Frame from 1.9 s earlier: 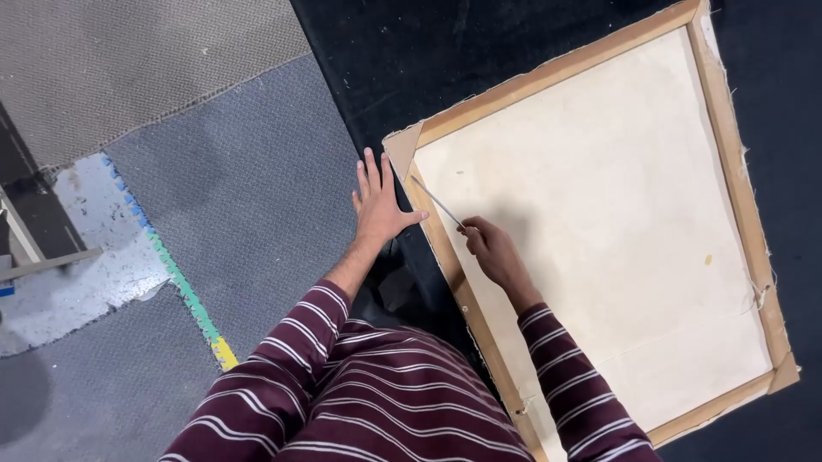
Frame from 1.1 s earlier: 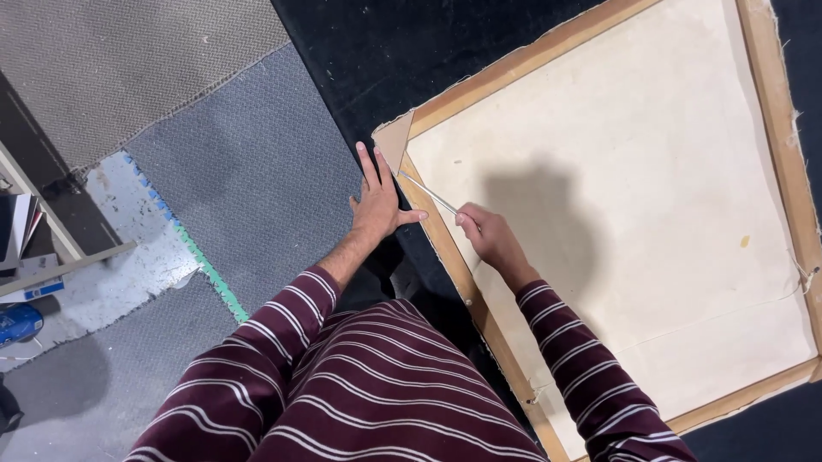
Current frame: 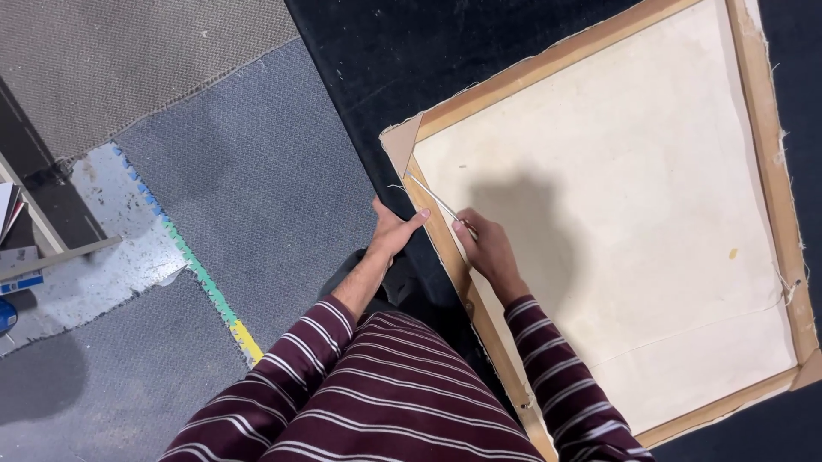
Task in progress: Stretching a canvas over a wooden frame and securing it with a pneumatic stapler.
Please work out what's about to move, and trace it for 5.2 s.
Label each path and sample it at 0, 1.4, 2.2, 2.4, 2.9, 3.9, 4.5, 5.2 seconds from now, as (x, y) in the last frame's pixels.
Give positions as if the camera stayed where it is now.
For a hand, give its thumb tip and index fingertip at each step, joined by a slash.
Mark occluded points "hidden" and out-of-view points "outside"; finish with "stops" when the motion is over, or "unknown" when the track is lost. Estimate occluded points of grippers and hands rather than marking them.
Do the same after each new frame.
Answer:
orange-handled screwdriver: (450, 213) (560, 390) (640, 255) (544, 389) outside outside outside outside
brown triangular corner piece: (401, 142) (451, 54) (502, 105) (532, 197) hidden hidden hidden hidden
left hand: (428, 209)/(384, 194) (426, 52)/(424, 60) (509, 68)/(511, 91) (549, 194)/(544, 186) (510, 399)/(511, 385) (484, 380)/(497, 371) (487, 393)/(500, 383) (485, 387)/(500, 382)
right hand: (454, 223)/(454, 221) (557, 403)/(541, 397) (615, 284)/(612, 273) (522, 401)/(526, 395) outside outside outside outside/(470, 457)

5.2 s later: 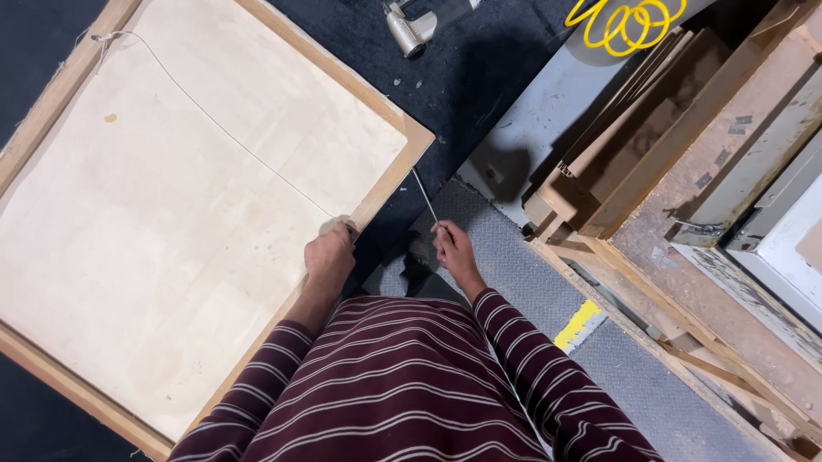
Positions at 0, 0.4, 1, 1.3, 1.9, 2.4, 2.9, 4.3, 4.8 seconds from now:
orange-handled screwdriver: (433, 214) (431, 213) (432, 213) (432, 216) (429, 167) (414, 103) (448, 98) outside outside
brown triangular corner piece: (419, 137) (419, 137) (419, 137) (419, 137) (419, 137) (414, 130) (426, 121) hidden hidden
left hand: (354, 250)/(340, 241) (355, 250)/(341, 241) (356, 249)/(341, 240) (355, 249)/(340, 241) (354, 248)/(339, 238) (358, 246)/(342, 234) (358, 249)/(338, 235) (304, 98)/(304, 103) (297, 34)/(260, 5)
right hand: (442, 230)/(431, 232) (438, 233)/(429, 234) (437, 236)/(431, 232) (438, 236)/(430, 232) (431, 194)/(425, 189) (409, 151)/(424, 126) (436, 123)/(444, 125) outside outside

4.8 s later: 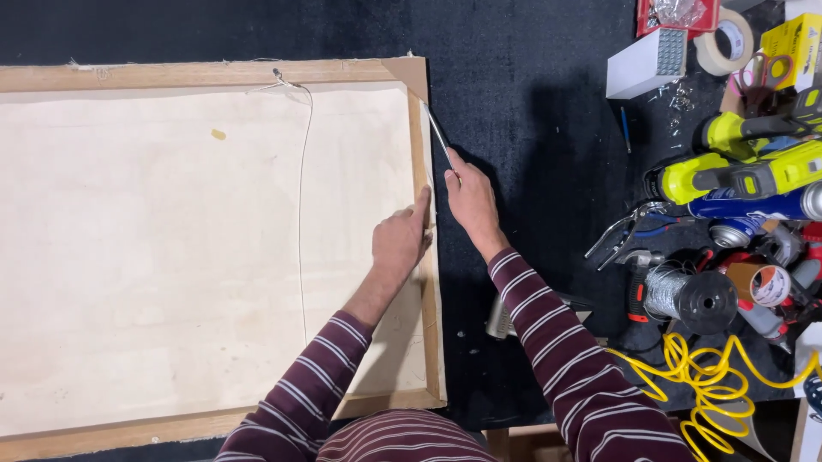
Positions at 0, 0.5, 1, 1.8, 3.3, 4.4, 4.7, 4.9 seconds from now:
painted canvas on wooden frame: (193, 250) (193, 250) (193, 250) (193, 250) (193, 250) (174, 248) (162, 246) (160, 242)
orange-handled screwdriver: (444, 145) (436, 136) (421, 53) (493, 120) hidden (504, 371) (485, 347) (483, 363)
brown triangular corner piece: (412, 72) (412, 72) (406, 71) (455, 135) hidden hidden hidden hidden
left hand: (429, 237)/(425, 190) (426, 235)/(422, 186) (426, 230)/(423, 188) (359, 221)/(372, 199) (445, 417)/(453, 402) (407, 392)/(400, 368) (372, 400)/(379, 387) (365, 401)/(368, 392)
right hand: (449, 174)/(447, 149) (440, 162)/(439, 134) (396, 101)/(426, 78) (460, 155)/(476, 149) outside (515, 391)/(513, 383) (488, 371)/(496, 347) (483, 382)/(493, 367)

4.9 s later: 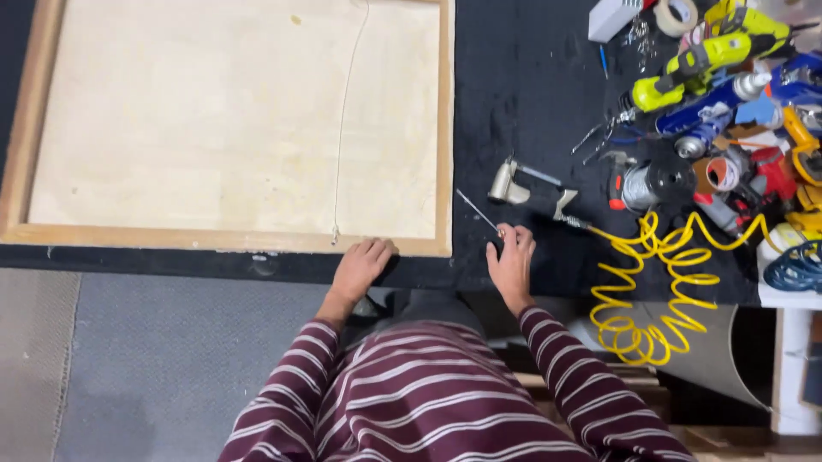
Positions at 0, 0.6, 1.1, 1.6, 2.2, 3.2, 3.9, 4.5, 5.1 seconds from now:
painted canvas on wooden frame: (242, 103) (245, 132) (269, 139) (256, 135) (225, 122) outside outside outside outside
left hand: (386, 256)/(391, 247) (355, 269)/(361, 259) (311, 258)/(307, 246) (312, 250)/(311, 246) (215, 234)/(204, 212) outside outside outside outside
right hand: (490, 246)/(500, 228) (435, 239)/(442, 216) (384, 262)/(376, 251) (328, 260)/(323, 243) (287, 242)/(287, 219) outside outside outside outside

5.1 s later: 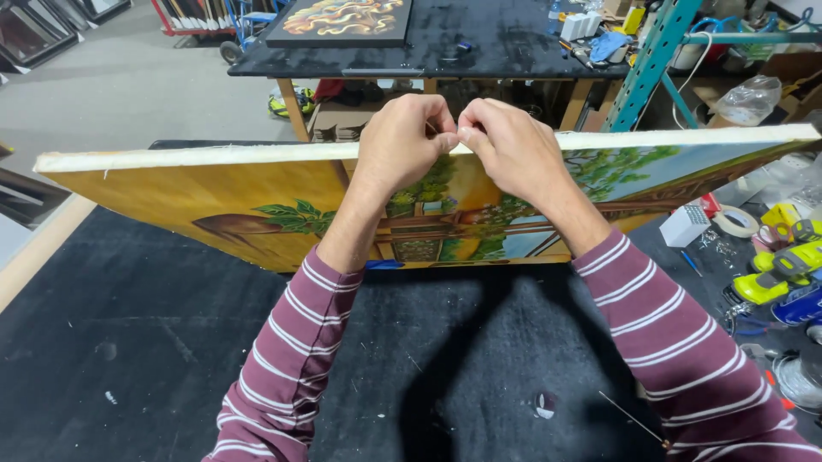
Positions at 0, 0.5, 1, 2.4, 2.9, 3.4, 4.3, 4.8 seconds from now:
painted canvas on wooden frame: (424, 205) (436, 198) (480, 192) hidden (449, 172) (408, 171) stops
silver pneumatic stapler with yellow hose: (673, 386) (673, 386) (673, 386) (696, 397) (691, 336) (583, 64) (526, 62) (521, 65)
right hand: (463, 131)/(470, 140) (453, 130)/(461, 131) (581, 251)/(573, 244) (687, 444)/(672, 403) (681, 348)/(698, 357) (580, 52)/(617, 99) (507, 37)/(526, 55) (495, 34)/(510, 60)

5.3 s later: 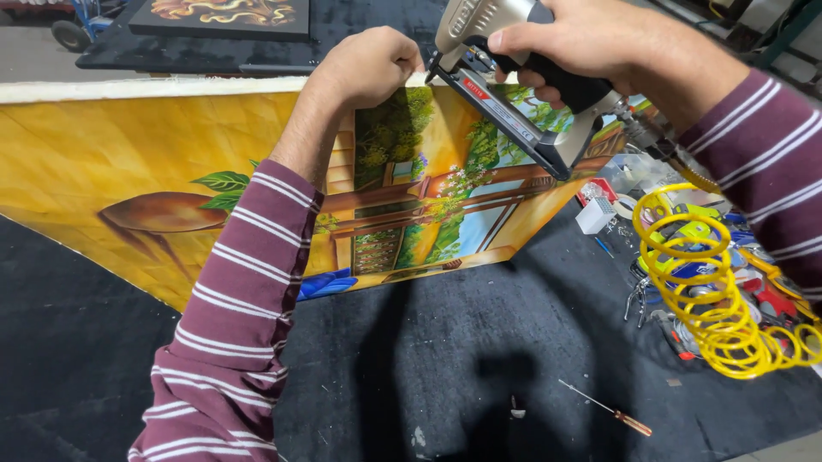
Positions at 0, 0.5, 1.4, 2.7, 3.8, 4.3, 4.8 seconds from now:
silver pneumatic stapler with yellow hose: (520, 80) (632, 174) (596, 117) (556, 92) (559, 96) (557, 100) (559, 108)
left hand: (398, 65)/(412, 78) (457, 67)/(448, 70) (438, 62)/(438, 76) (427, 66)/(449, 50) (376, 75)/(381, 77) (362, 73)/(368, 81) (402, 78)/(378, 79)
right hand: (493, 47)/(511, 75) (621, 161)/(648, 185) (585, 98)/(614, 137) (533, 58)/(548, 87) (536, 62)/(549, 95) (538, 65)/(546, 98) (543, 68)/(545, 102)

